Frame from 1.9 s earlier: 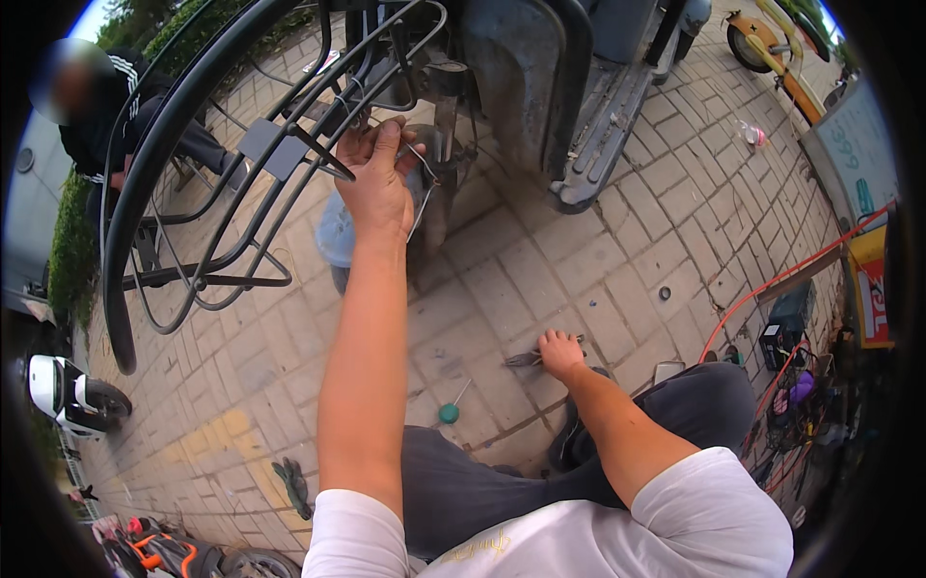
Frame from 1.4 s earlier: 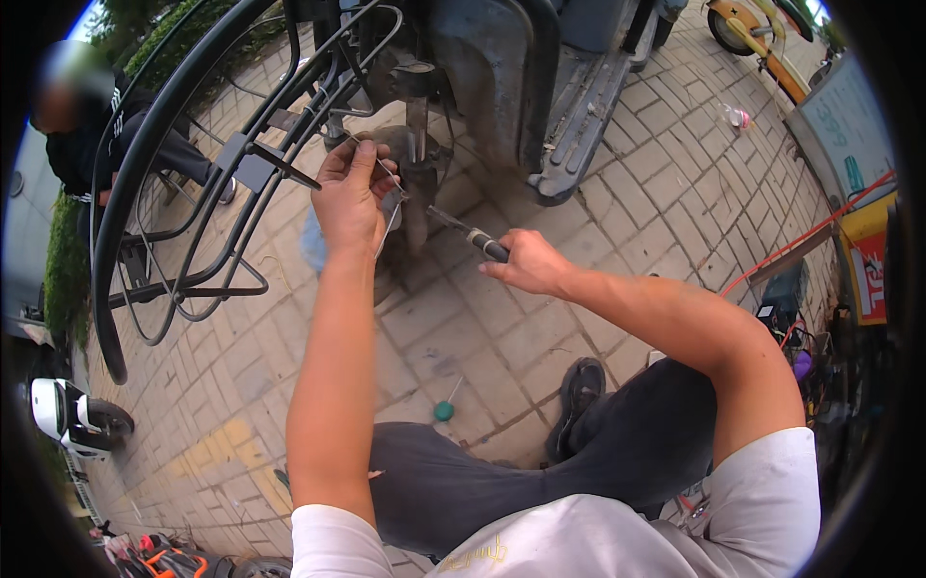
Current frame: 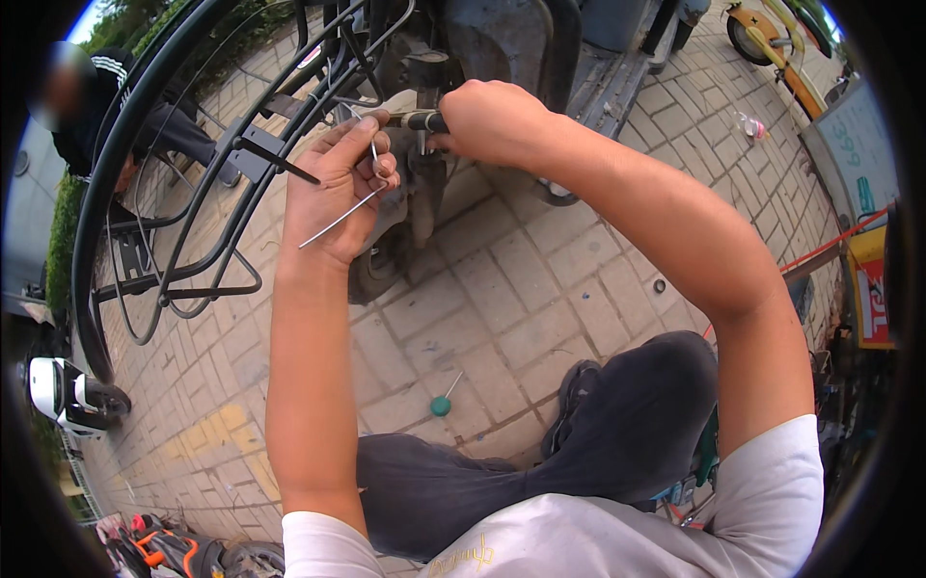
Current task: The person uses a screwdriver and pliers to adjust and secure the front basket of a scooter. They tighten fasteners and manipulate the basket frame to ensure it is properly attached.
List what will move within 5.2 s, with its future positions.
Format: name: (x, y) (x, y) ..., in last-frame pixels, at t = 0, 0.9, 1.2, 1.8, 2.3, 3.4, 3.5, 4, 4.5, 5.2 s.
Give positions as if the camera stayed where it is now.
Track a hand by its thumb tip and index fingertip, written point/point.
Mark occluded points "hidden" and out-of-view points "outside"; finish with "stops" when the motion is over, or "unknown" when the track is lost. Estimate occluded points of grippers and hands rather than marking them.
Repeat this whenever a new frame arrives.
black-handled pliers: (417, 120) (411, 112) (409, 117) (440, 144) (412, 120) (409, 111) (412, 110) (406, 106) (417, 109) (412, 103)
piece of silver metal wire: (372, 191) (388, 208) (391, 209) (378, 208) (375, 217) (348, 166) (360, 173) (368, 174) (396, 198) hidden
left hand: (369, 120)/(383, 122) (373, 134)/(389, 126) (373, 138)/(389, 129) (367, 127)/(386, 118) (362, 142)/(380, 129) (350, 111)/(366, 97) (353, 112)/(367, 101) (366, 146)/(374, 139) (376, 121)/(397, 117) (354, 129)/(361, 126)
right hand: (439, 151)/(470, 140) (431, 139)/(460, 126) (422, 148)/(454, 133) (459, 158)/(474, 131) (441, 148)/(468, 141) (432, 135)/(464, 132) (433, 133)/(465, 129) (437, 130)/(460, 123) (447, 138)/(475, 129) (460, 131)/(483, 123)

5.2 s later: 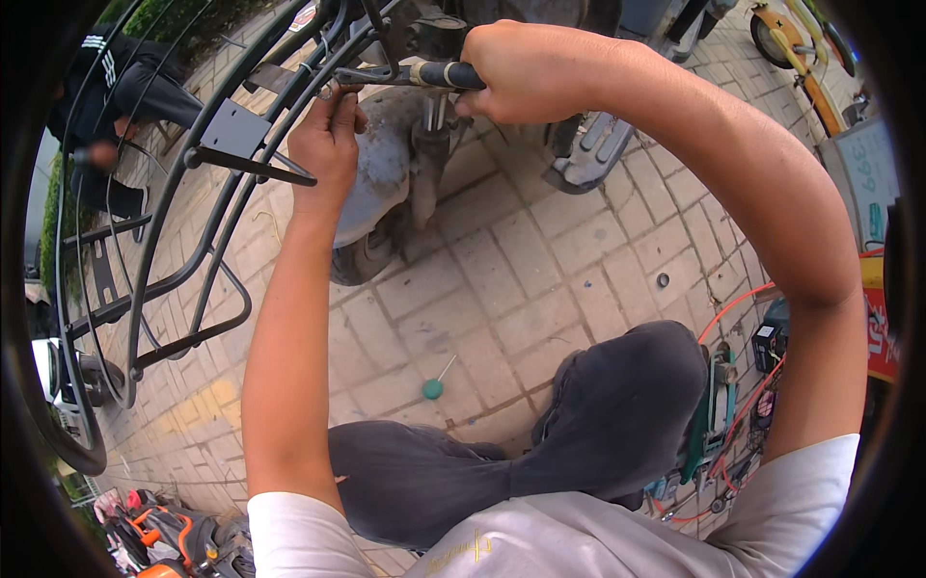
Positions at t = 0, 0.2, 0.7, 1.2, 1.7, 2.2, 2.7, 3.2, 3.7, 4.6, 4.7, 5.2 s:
black-handled pliers: (420, 74) (422, 81) (425, 98) (420, 129) (391, 133) (400, 149) (382, 143) (375, 140) (369, 142) (436, 135) (430, 130) (406, 140)
left hand: (351, 99)/(359, 96) (342, 99)/(350, 98) (342, 77)/(350, 62) (377, 54)/(388, 47) (386, 79)/(401, 79) (388, 94)/(403, 83) (390, 102)/(398, 80) (376, 104)/(390, 82) (347, 99)/(378, 67) (392, 178)/(376, 156) (368, 135)/(342, 103) (337, 115)/(328, 84)
right hand: (473, 109)/(501, 101) (476, 114)/(510, 113) (456, 149)/(507, 162) (427, 182)/(465, 193) (402, 199)/(425, 212) (401, 182)/(385, 188) (371, 164)/(363, 168) (353, 151)/(351, 168) (337, 127)/(357, 172) (436, 184)/(430, 186) (436, 177)/(427, 181) (428, 189)/(416, 189)

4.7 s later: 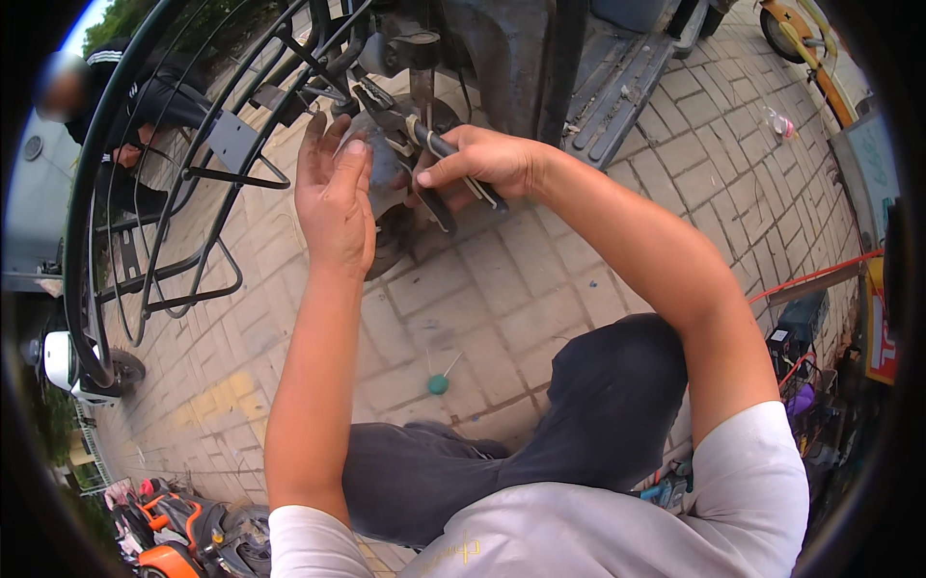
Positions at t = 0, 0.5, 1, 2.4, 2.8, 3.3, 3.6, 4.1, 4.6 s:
black-handled pliers: (414, 137) (393, 148) (381, 145) (375, 121) (381, 114) (405, 135) (395, 109) (395, 158) (415, 112)
left hand: (355, 146)/(334, 117) (328, 129)/(320, 101) (311, 129)/(309, 110) (396, 93)/(393, 106) (403, 82)/(416, 106) (393, 96)/(412, 114) (420, 79)/(435, 102) (378, 107)/(413, 132) (416, 91)/(427, 97)
right hand: (420, 180)/(414, 185) (413, 191)/(405, 192) (397, 187)/(393, 189) (445, 194)/(437, 168) (448, 189)/(464, 144) (437, 180)/(466, 196) (466, 180)/(477, 159) (467, 180)/(461, 220) (471, 158)/(485, 152)

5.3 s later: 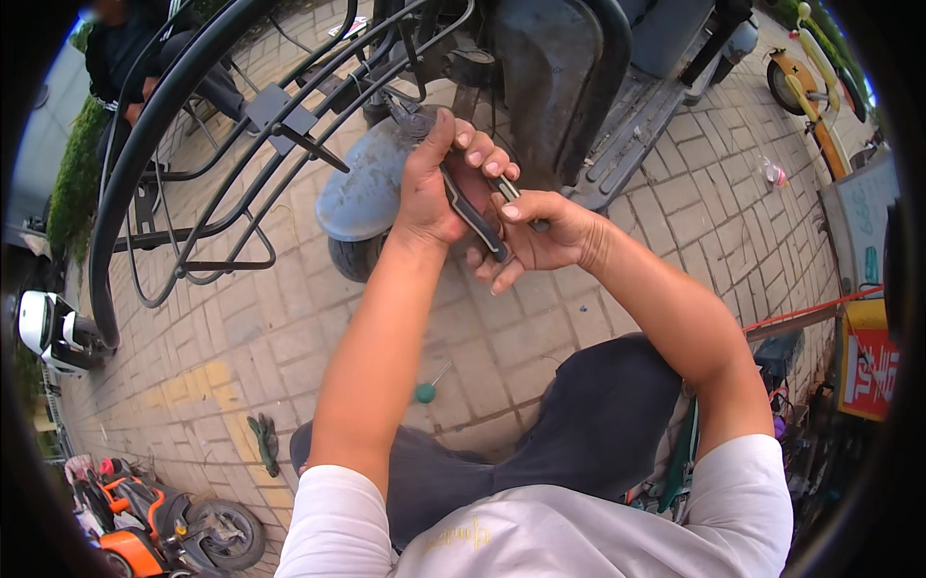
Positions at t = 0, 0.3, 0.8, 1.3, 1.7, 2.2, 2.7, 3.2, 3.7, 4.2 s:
black-handled pliers: (446, 156) (446, 149) (431, 110) (437, 154) (455, 129) (448, 110) (457, 143) (429, 162) (441, 142) (459, 111)
left hand: (432, 106)/(458, 144) (412, 118)/(457, 147) (461, 77)/(471, 107) (436, 108)/(448, 147) (430, 106)/(470, 123) (460, 71)/(478, 95) (453, 84)/(458, 124) (404, 108)/(432, 155) (472, 123)/(464, 138) (486, 104)/(492, 116)
right hand: (504, 196)/(477, 230) (477, 212)/(488, 220) (501, 176)/(518, 154) (477, 190)/(495, 227) (482, 178)/(504, 191) (522, 177)/(533, 142) (506, 218)/(532, 197) (439, 215)/(448, 228) (456, 201)/(475, 215) (514, 158)/(520, 143)

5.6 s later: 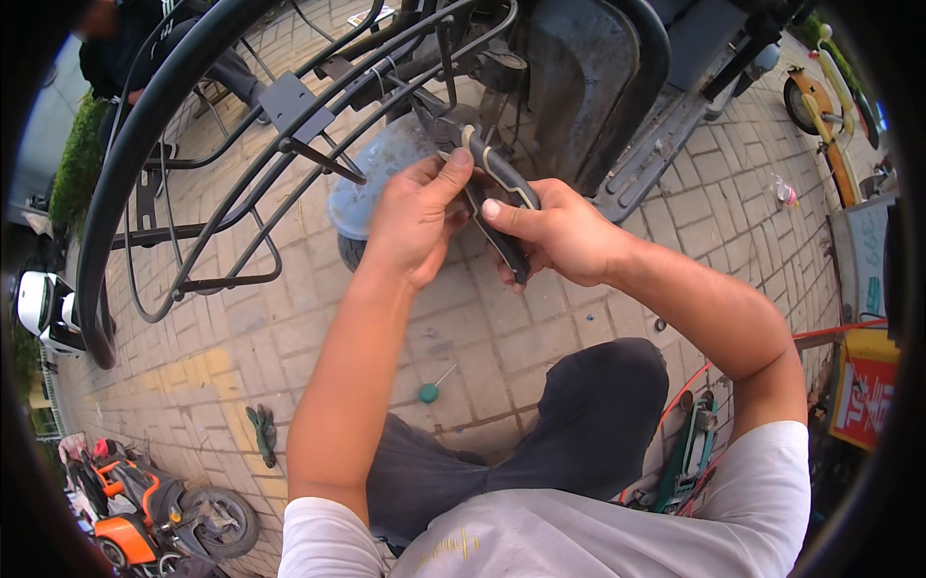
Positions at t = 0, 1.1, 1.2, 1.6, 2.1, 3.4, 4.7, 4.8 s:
black-handled pliers: (466, 156) (552, 285) (551, 287) (517, 319) (322, 411) hidden hidden hidden
left hand: (462, 147)/(479, 164) (353, 347)/(352, 341) (353, 362)/(350, 355) (401, 352)/(401, 343) (246, 378)/(246, 377) unknown
right hand: (486, 204)/(492, 233) (589, 302)/(594, 291) (580, 296)/(582, 287) (546, 335)/(552, 324) (346, 475)/(357, 464) unknown

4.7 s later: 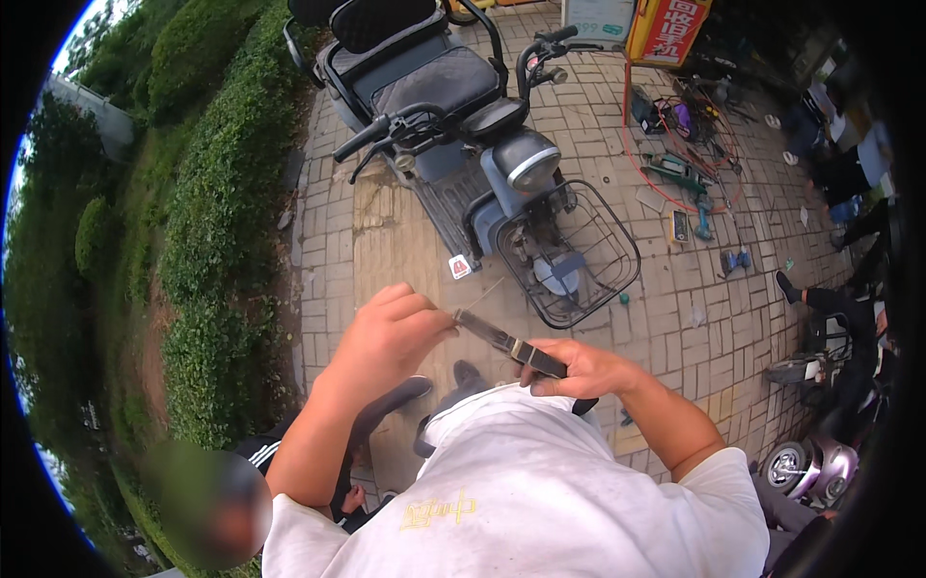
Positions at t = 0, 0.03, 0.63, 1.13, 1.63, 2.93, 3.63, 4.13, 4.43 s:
black-handled pliers: (514, 347) (516, 345) (521, 318) (522, 286) (544, 287) (578, 272) (546, 301) (542, 293) (540, 294)
piece of silver metal wire: hidden hidden (494, 269) (458, 229) (480, 247) (535, 315) (505, 240) (478, 231) (476, 259)
left hand: (450, 342)/(448, 324) (451, 338)/(449, 320) (451, 302)/(450, 290) (427, 289)/(430, 268) (440, 310)/(447, 286) (482, 332)/(500, 321) (470, 306)/(475, 299) (455, 289)/(452, 275) (438, 287)/(438, 279)
right hand: (535, 400)/(527, 385) (533, 398)/(528, 382) (522, 360)/(525, 339) (538, 321)/(531, 287) (558, 297)/(570, 255) (619, 230)/(614, 174) (551, 338)/(556, 290) (544, 332)/(550, 256) (543, 329)/(551, 253)

